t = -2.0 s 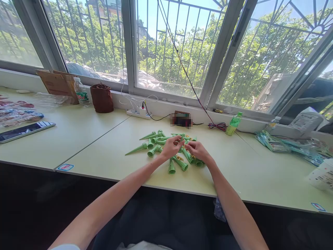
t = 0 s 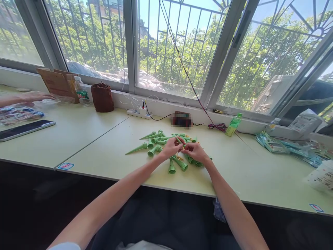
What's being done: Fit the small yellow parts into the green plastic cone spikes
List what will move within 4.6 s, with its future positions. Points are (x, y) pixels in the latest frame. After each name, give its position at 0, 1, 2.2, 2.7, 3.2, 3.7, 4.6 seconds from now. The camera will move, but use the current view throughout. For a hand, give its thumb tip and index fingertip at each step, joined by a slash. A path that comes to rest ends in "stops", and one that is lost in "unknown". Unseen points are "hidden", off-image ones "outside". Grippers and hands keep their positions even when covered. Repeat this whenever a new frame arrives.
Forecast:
right hand: (182, 151)/(187, 153) (186, 143)/(187, 148) stops

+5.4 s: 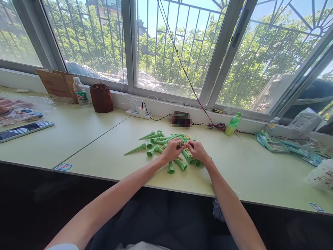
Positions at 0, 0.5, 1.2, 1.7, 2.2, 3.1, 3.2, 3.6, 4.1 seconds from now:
right hand: (186, 144)/(187, 149) (186, 144)/(187, 149) (186, 144)/(188, 150) (187, 142)/(189, 149) (184, 153)/(185, 148) (186, 152)/(184, 143) stops

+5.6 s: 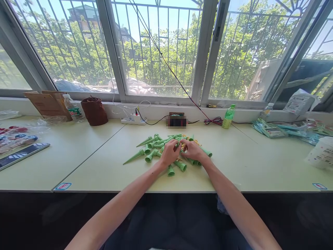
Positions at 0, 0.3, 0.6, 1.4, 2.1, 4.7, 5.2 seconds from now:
green plastic cone spike: (177, 145) (178, 145) (178, 144) (176, 142) (179, 143) (164, 130) (165, 131)
left hand: (181, 145)/(180, 148) (181, 144)/(182, 145) (181, 144)/(183, 143) (178, 142)/(179, 143) (181, 145)/(182, 144) (168, 133)/(164, 132) (169, 135)/(164, 131)
right hand: (183, 153)/(179, 145) (183, 148)/(181, 142) (183, 144)/(182, 142) (182, 141)/(184, 142) (185, 138)/(182, 142) (181, 143)/(186, 152) (181, 143)/(184, 152)

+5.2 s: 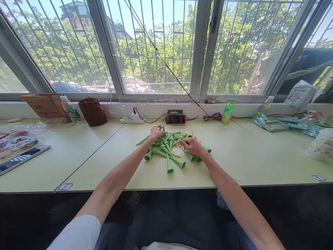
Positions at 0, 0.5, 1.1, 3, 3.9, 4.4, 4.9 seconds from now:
left hand: (168, 133)/(163, 129) (167, 137)/(167, 137) (169, 140)/(168, 141) unknown
right hand: (179, 141)/(184, 150) (180, 141)/(187, 149) (181, 141)/(186, 149) (182, 143)/(183, 147) (175, 144)/(179, 147) (178, 148)/(180, 150) (178, 156)/(180, 155)

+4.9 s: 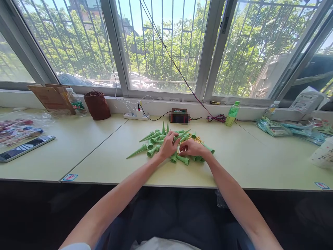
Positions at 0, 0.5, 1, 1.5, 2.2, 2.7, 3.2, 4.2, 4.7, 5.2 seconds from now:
green plastic cone spike: (183, 135) (183, 137) (183, 138) (182, 139) (177, 135) (174, 136) stops
left hand: (180, 138)/(179, 137) (181, 140)/(180, 140) (182, 141)/(180, 142) (181, 141)/(181, 141) (179, 138)/(178, 136) (180, 137)/(174, 142) (179, 137)/(174, 142) (179, 137)/(176, 141) (179, 137)/(175, 142) (178, 136)/(176, 140)
right hand: (181, 155)/(182, 154) (181, 153)/(183, 153) (181, 155)/(183, 154) (180, 150)/(182, 151) (180, 139)/(180, 141) (181, 136)/(183, 138) (182, 137)/(183, 137) (181, 138)/(183, 139) stops

